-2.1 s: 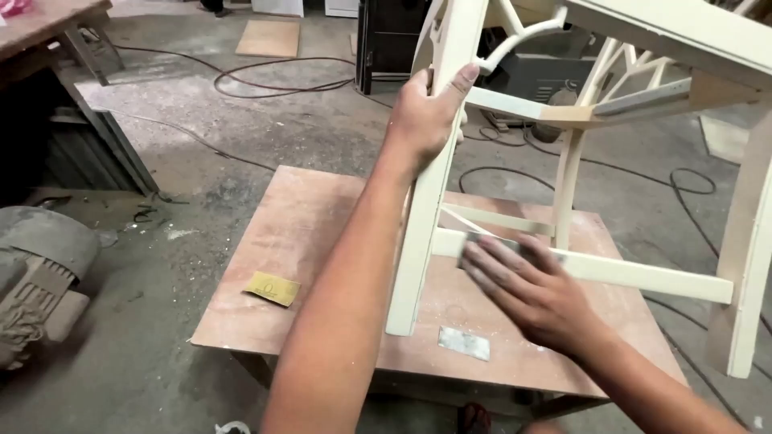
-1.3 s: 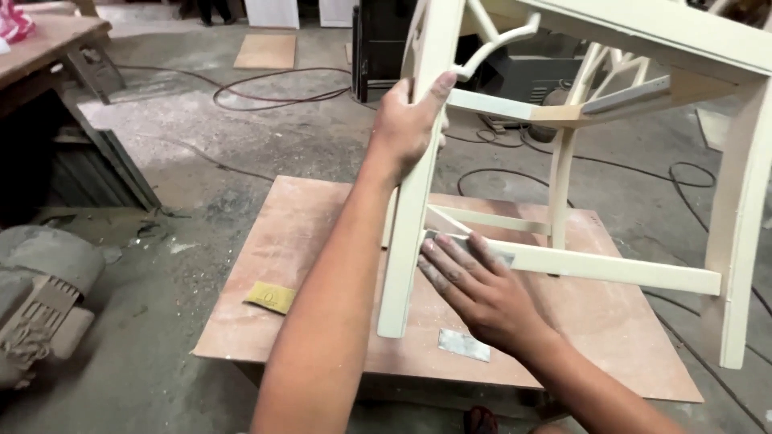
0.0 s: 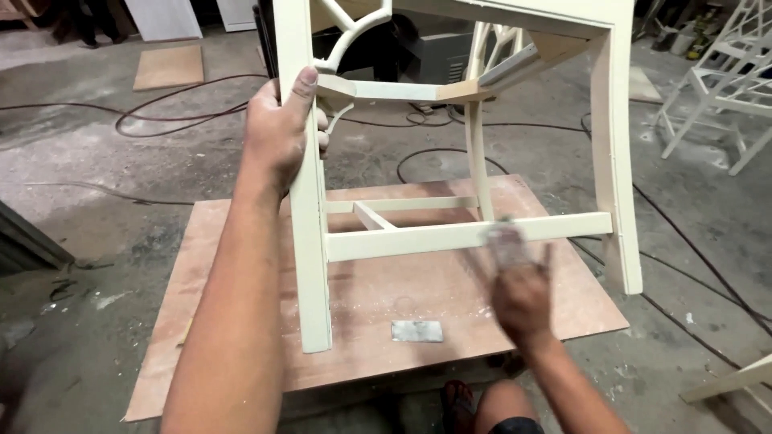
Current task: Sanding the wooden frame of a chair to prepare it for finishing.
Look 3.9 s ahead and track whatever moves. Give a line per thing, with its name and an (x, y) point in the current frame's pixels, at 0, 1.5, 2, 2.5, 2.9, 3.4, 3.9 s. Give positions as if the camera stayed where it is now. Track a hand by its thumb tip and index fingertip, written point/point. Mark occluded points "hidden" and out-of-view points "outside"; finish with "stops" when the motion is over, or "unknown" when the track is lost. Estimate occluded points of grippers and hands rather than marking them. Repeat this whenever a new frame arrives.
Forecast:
gray sandpaper piece: (503, 237) (453, 255) (500, 254) (449, 259) (441, 256) (512, 250) (458, 243)
left hand: (311, 64)/(313, 84) (310, 66)/(310, 91) stops
right hand: (507, 269)/(494, 235) (440, 281)/(442, 243) (483, 283)/(496, 240) (427, 292)/(441, 246) (436, 289)/(447, 244) (488, 278)/(502, 235) (440, 281)/(469, 234)

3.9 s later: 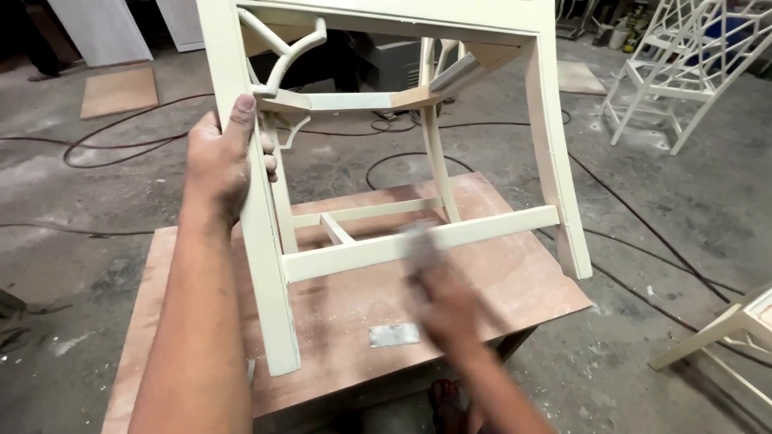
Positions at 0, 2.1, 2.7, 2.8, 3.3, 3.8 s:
cream wooden chair frame: (408, 101) (414, 94) (391, 97) stops
gray sandpaper piece: (420, 244) (579, 272) (566, 263) (568, 257) (544, 228) (546, 227)
left hand: (251, 91)/(255, 116) (265, 110)/(263, 125) (214, 94)/(230, 110) (213, 94)/(229, 113) (215, 94)/(239, 107) (217, 93)/(231, 111)
right hand: (407, 282)/(428, 234) (630, 288)/(600, 277) (565, 280)/(572, 264) (566, 270)/(567, 247) (539, 254)/(546, 220) (545, 257)/(549, 220)

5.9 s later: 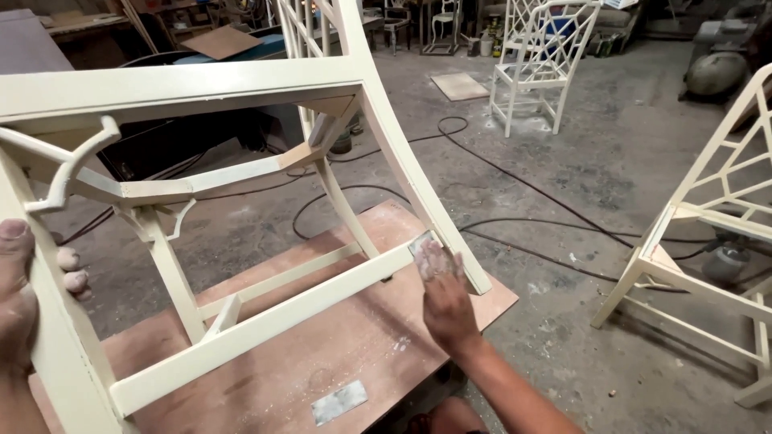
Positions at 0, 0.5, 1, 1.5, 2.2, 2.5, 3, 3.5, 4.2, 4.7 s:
gray sandpaper piece: (425, 251) (429, 249) (426, 247) (428, 244) (417, 231) (443, 271) (419, 237) (420, 241) (425, 257) (192, 387)
left hand: (14, 222)/(60, 236) (10, 219)/(55, 236) (14, 217)/(55, 227) (10, 223)/(52, 233) (14, 228)/(59, 245) (15, 233)/(60, 251) (18, 226)/(70, 248) (22, 225)/(68, 261) (9, 224)/(53, 241) (29, 210)/(53, 232)
right hand: (439, 286)/(415, 254) (438, 280)/(425, 249) (439, 274)/(420, 249) (435, 274)/(411, 251) (433, 265)/(408, 238) (457, 296)/(432, 273) (432, 273)/(408, 244) (430, 277)/(408, 251) (423, 286)/(418, 261) (224, 417)/(190, 398)

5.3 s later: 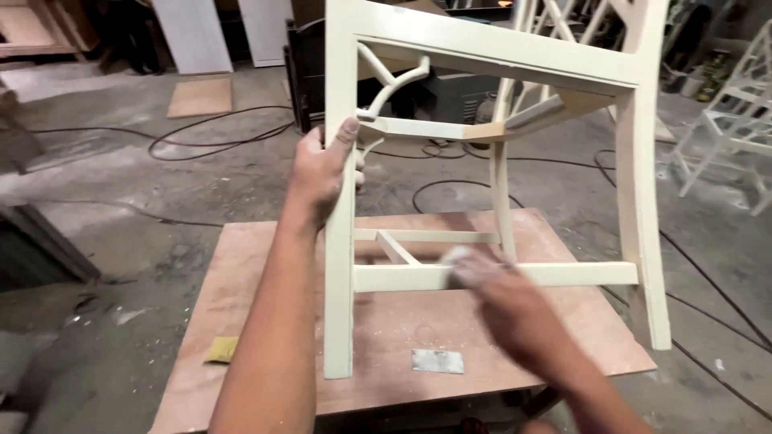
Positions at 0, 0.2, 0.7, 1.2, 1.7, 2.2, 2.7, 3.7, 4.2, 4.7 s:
cream wooden chair frame: (489, 133) (488, 133) (483, 133) (475, 135) (492, 132) (485, 128) (474, 122) (500, 136) (498, 142) (497, 148)
gray sandpaper piece: (458, 265) (375, 277) (375, 279) (359, 286) (376, 276) (553, 272) (615, 278) (666, 275) (687, 272) (723, 266)
left hand: (354, 117)/(353, 135) (354, 126)/(349, 143) (357, 127)/(353, 146) (356, 130)/(354, 149) (353, 128)/(348, 144) (341, 130)/(340, 145) (336, 130)/(333, 146) (309, 212)/(313, 241) (267, 140)/(250, 147) (294, 73)/(299, 117)
right hand: (491, 292)/(446, 275) (428, 300)/(377, 289) (410, 291)/(381, 294) (389, 292)/(370, 297) (407, 297)/(374, 280) (564, 308)/(553, 268) (625, 318)/(618, 281) (662, 291)/(686, 289) unknown

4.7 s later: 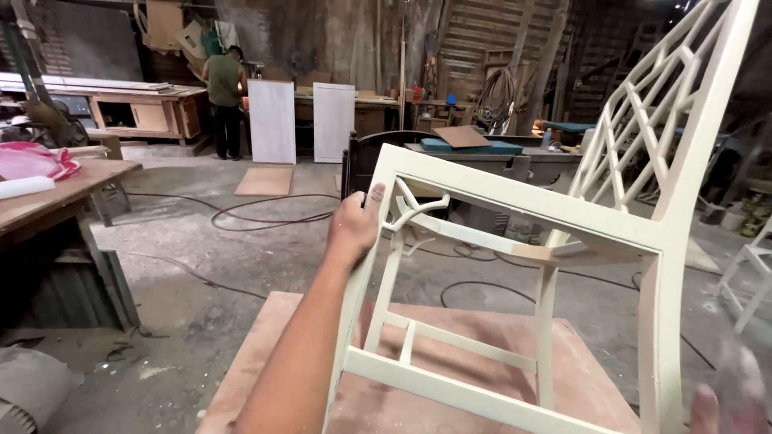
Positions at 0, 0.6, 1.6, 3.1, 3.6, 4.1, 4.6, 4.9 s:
cream wooden chair frame: (531, 251) (542, 237) (539, 239) (541, 256) (538, 245) (545, 244) (558, 241) (547, 241)
gray sandpaper piece: (738, 376) (435, 182) (404, 177) (449, 200) (411, 176) (408, 175) (445, 194) (399, 187)
left hand: (379, 180)/(372, 209) (371, 191)/(370, 214) (374, 197)/(375, 216) (367, 205)/(371, 224) (371, 204)/(375, 227) (368, 208)/(373, 233) stops
right hand: (679, 335)/(691, 301) (424, 232)/(424, 174) (393, 244)/(400, 165) (427, 271)/(428, 184) (397, 256)/(405, 169) (391, 255)/(400, 165) (426, 277)/(430, 184) (393, 272)/(390, 180)

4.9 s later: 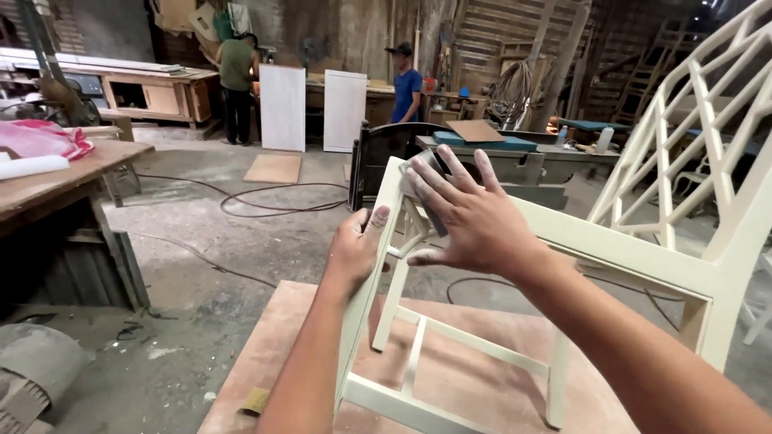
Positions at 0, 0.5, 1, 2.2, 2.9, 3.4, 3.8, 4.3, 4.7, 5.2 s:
cream wooden chair frame: (573, 247) (583, 246) (569, 249) (506, 249) (554, 251) (550, 249) (567, 250) (564, 244) (548, 243) (553, 242)
gray sandpaper piece: (425, 184) (462, 201) (506, 214) hidden (635, 264) (561, 242) (485, 214) (501, 224) (515, 227) (438, 203)
left hand: (385, 207)/(388, 229) (381, 207)/(383, 227) (390, 205)/(376, 217) (390, 202)/(377, 233) (392, 200)/(382, 229) (396, 195)/(393, 235) (391, 197)/(388, 232) (393, 201)/(380, 231) stops
right hand: (415, 271)/(416, 177) (448, 277)/(448, 188) (480, 289)/(476, 194) unknown

